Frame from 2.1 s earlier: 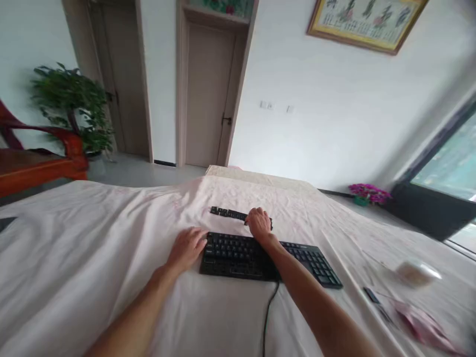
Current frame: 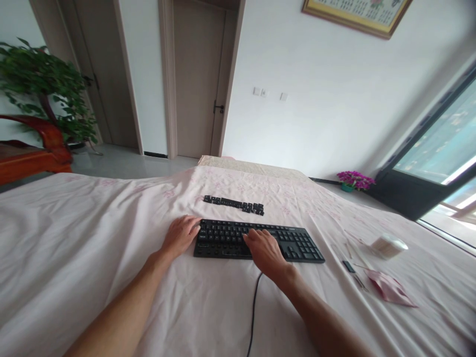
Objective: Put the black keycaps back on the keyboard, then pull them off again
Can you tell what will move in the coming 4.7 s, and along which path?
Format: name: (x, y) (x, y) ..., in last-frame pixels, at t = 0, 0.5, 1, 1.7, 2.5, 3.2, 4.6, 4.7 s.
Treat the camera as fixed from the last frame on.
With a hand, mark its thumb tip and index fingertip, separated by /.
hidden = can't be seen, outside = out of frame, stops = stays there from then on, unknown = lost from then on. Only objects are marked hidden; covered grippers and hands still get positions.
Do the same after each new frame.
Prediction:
black keycap: (245, 210) (245, 210) (245, 209) (245, 210) (251, 235) stops
right hand: (251, 242)/(247, 244) (255, 236)/(245, 237) (248, 207)/(246, 210) (248, 210)/(247, 210) (253, 233)/(249, 234) (255, 235)/(250, 233) (260, 250)/(248, 241) (260, 249)/(247, 241)

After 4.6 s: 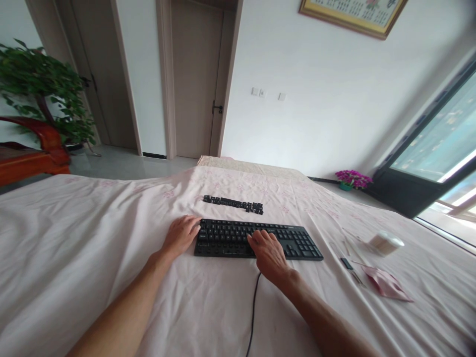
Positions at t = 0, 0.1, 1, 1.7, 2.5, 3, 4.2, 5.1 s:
black keycap: (248, 210) (248, 210) (248, 211) (245, 217) (256, 236) (256, 237) (255, 238) hidden
right hand: (259, 249)/(247, 240) (259, 248)/(247, 240) (249, 208)/(249, 210) (247, 217)/(245, 217) (257, 240)/(254, 238) (256, 241)/(255, 241) (257, 241)/(256, 243) (266, 231)/(256, 230)

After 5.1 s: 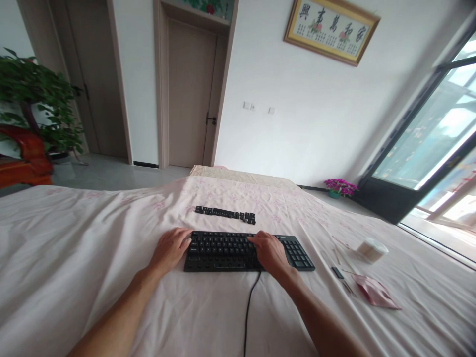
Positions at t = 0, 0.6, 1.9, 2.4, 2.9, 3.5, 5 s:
black keycap: (246, 221) (245, 220) (260, 246) (255, 249) stops
right hand: (257, 241)/(248, 241) (247, 217)/(247, 220) (262, 244)/(258, 242) (255, 249)/(252, 246) (254, 251)/(251, 247) (253, 252)/(250, 250) (257, 254)/(252, 251)

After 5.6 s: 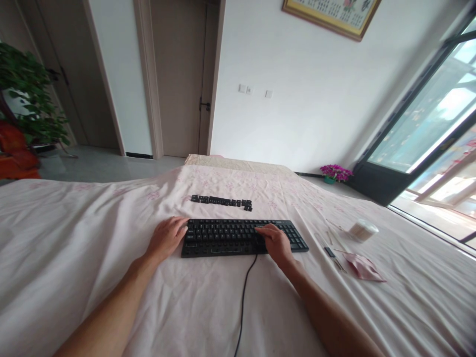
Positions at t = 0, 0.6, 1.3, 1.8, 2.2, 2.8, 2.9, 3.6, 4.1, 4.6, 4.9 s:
black keycap: (246, 208) (246, 208) (245, 208) (240, 212) (239, 212) (228, 239) (230, 245) (233, 247) stops
left hand: (185, 227)/(188, 219) (185, 227)/(188, 220) (185, 227)/(189, 219) (185, 227)/(189, 219) (184, 227)/(188, 219) (224, 242)/(224, 234) (229, 249)/(228, 240) (230, 249)/(228, 245) stops
right hand: (268, 235)/(254, 230) (255, 210)/(251, 207) (247, 206)/(246, 207) (246, 211)/(240, 210) (242, 212)/(239, 212) (231, 239)/(229, 239) (232, 244)/(230, 245) (235, 251)/(230, 242) (235, 252)/(233, 243) stops

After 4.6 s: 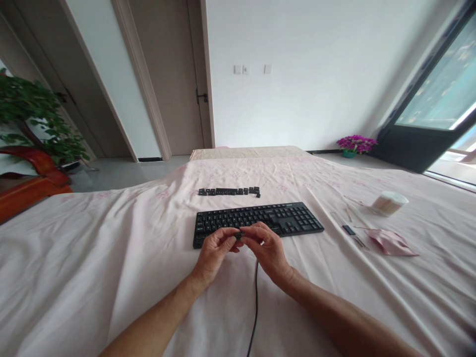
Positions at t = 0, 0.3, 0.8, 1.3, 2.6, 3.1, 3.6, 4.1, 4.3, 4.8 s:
black keycap: (239, 235) (238, 235) (237, 238) (237, 239) (238, 242) (237, 243) (237, 244) (238, 247) (238, 247) (237, 242)
left hand: (235, 237)/(238, 232) (236, 238)/(237, 233) (236, 242)/(231, 228) (237, 244)/(237, 234) (238, 245)/(237, 241) (238, 247)/(237, 243) (235, 243)/(238, 241) (239, 250)/(240, 244) (239, 250)/(240, 244) (234, 240)/(235, 239)
right hand: (243, 238)/(240, 231) (243, 238)/(240, 232) (240, 242)/(238, 236) (240, 238)/(235, 239) (242, 240)/(241, 250) (242, 243)/(240, 250) (240, 248)/(238, 250) (239, 250)/(239, 250) (239, 249)/(238, 250) (239, 243)/(237, 241)

